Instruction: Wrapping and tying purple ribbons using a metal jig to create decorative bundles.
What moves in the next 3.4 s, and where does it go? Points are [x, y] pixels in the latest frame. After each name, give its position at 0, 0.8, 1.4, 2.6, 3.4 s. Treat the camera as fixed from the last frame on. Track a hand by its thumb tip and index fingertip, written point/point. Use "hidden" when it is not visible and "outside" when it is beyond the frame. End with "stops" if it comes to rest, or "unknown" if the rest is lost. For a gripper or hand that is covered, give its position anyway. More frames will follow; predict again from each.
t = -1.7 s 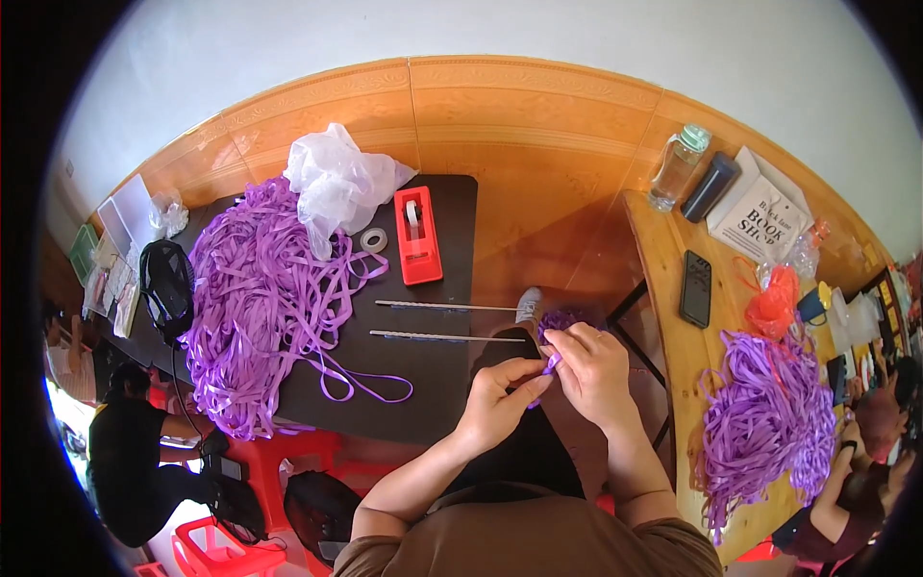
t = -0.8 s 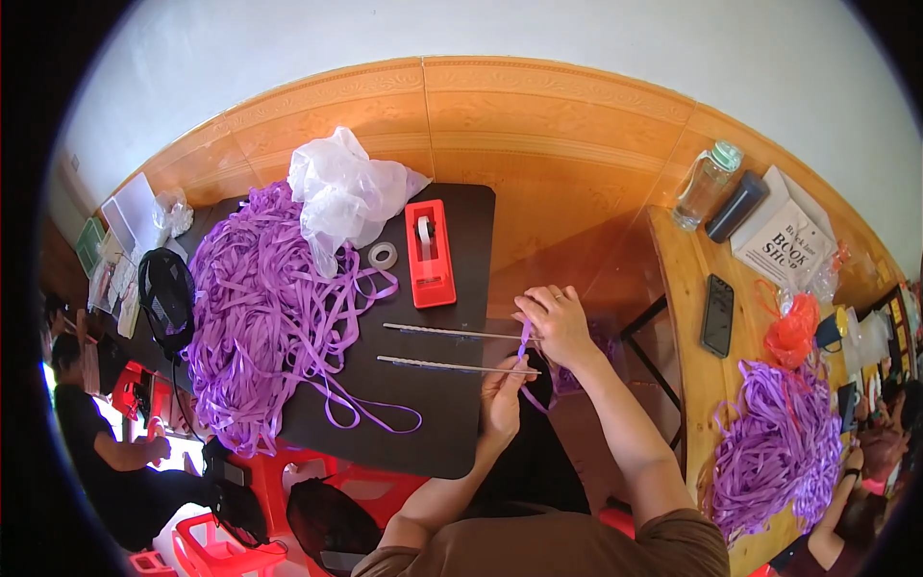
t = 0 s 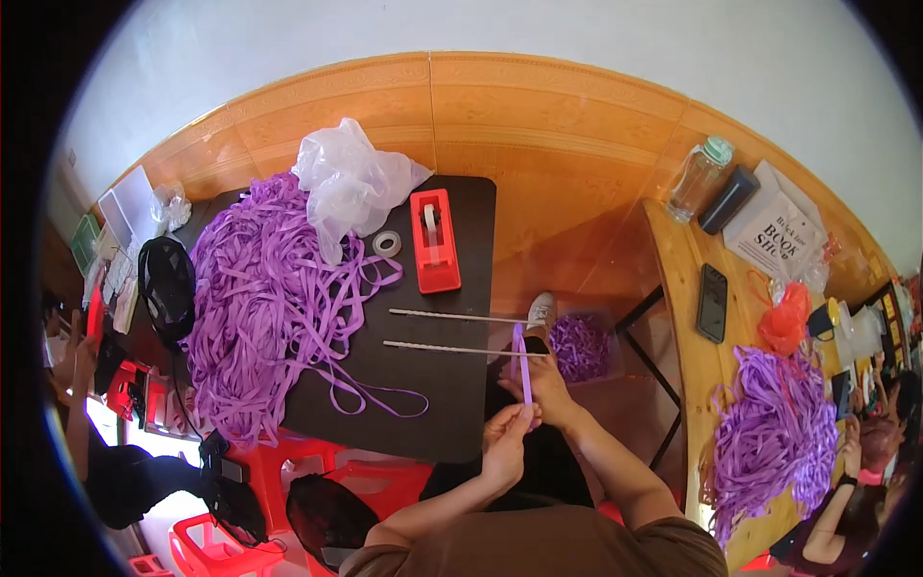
purple ribbon loop: [525, 372] [511, 405] [505, 404] [518, 397] [509, 406]
left hand: [525, 409]/[534, 405] [503, 457]/[508, 458] [494, 483]/[500, 483] [515, 481]/[525, 454] [504, 496]/[504, 478]
right hand: [506, 391]/[505, 380] [503, 481]/[492, 494] [504, 469]/[501, 477] [506, 474]/[508, 470] [503, 495]/[503, 485]

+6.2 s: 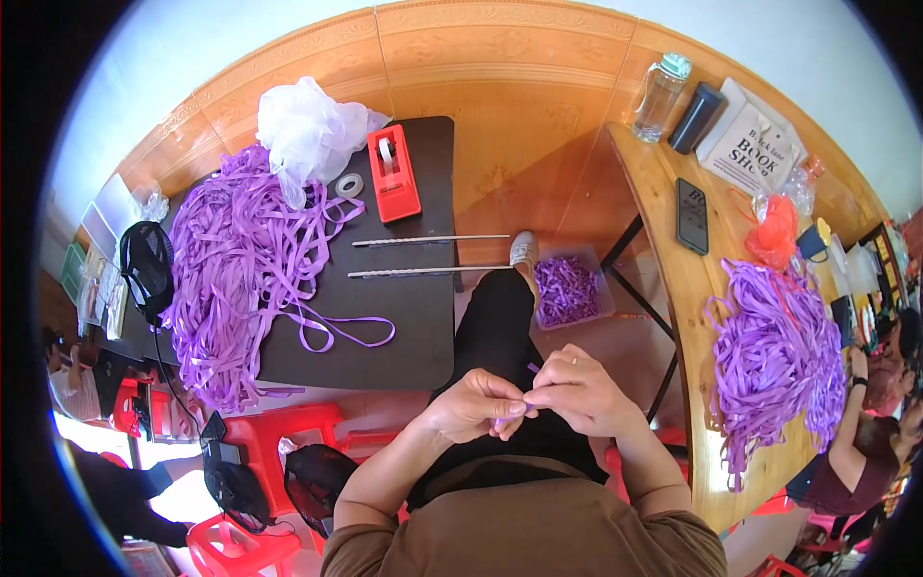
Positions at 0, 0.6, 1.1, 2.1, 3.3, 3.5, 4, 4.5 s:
purple ribbon loop: [531, 389] [534, 382] [535, 394] [540, 351] [499, 298] [495, 321] [488, 337] [488, 342]
left hand: [520, 404]/[532, 411] [518, 400]/[521, 376] [529, 383]/[540, 395] [536, 359]/[541, 362] [510, 338]/[515, 335] [504, 377]/[509, 373] [493, 398]/[493, 402] [488, 417]/[492, 415]
right hand: [542, 406]/[534, 401] [537, 383]/[537, 381] [551, 385]/[547, 379] [557, 323]/[551, 313] [495, 327]/[491, 312] [494, 371]/[492, 367] [491, 435]/[484, 443] [494, 438]/[485, 447]

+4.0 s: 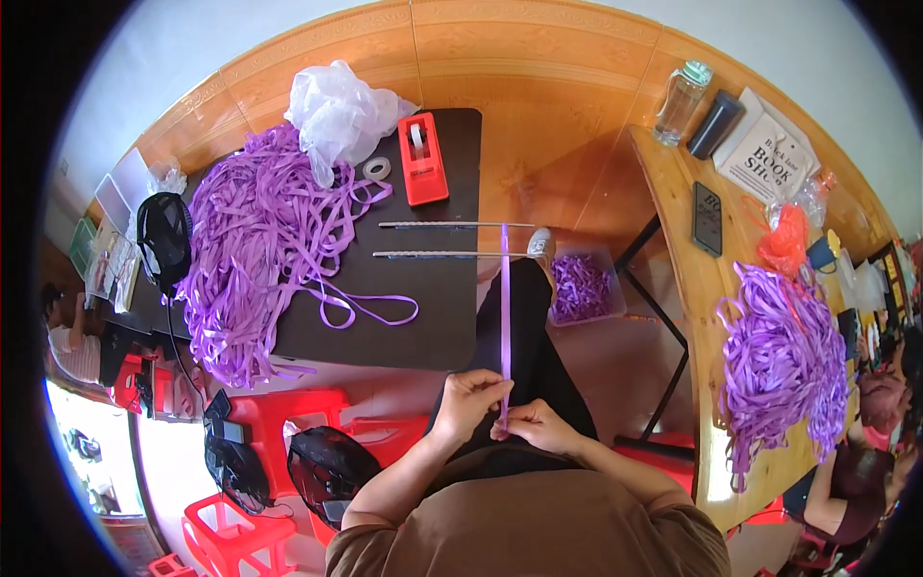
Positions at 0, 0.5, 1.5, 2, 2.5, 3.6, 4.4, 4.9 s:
purple ribbon loop: [506, 325] [506, 330] [516, 329] [508, 327] [509, 303] [508, 223] [510, 262] [510, 289]
left hand: [508, 385]/[508, 389] [503, 404]/[506, 403] [521, 324]/[515, 319] [509, 327]/[518, 326] [505, 332]/[519, 334] [515, 318]/[523, 306] [510, 255]/[514, 245] [511, 328]/[523, 329]
right hand: [503, 423]/[496, 431] [506, 426]/[496, 435] [518, 431]/[508, 437] [508, 430]/[501, 430] [529, 300]/[520, 286] [519, 190]/[517, 192] [516, 262]/[513, 269] [547, 300]/[547, 296]

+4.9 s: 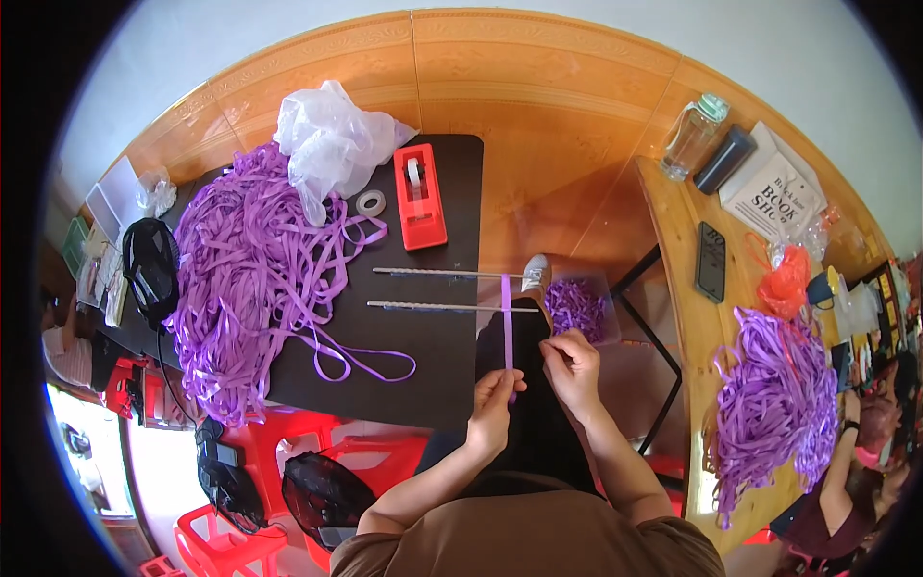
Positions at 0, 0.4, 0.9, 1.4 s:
purple ribbon loop: [508, 335] [504, 340] [509, 341] [510, 275]
left hand: [508, 374]/[520, 375] [500, 401]/[509, 401] [506, 410]/[510, 400] [517, 339]/[510, 319]
right hand: [545, 347]/[546, 343] [517, 374]/[507, 362] [512, 374]/[510, 363] [507, 253]/[514, 257]

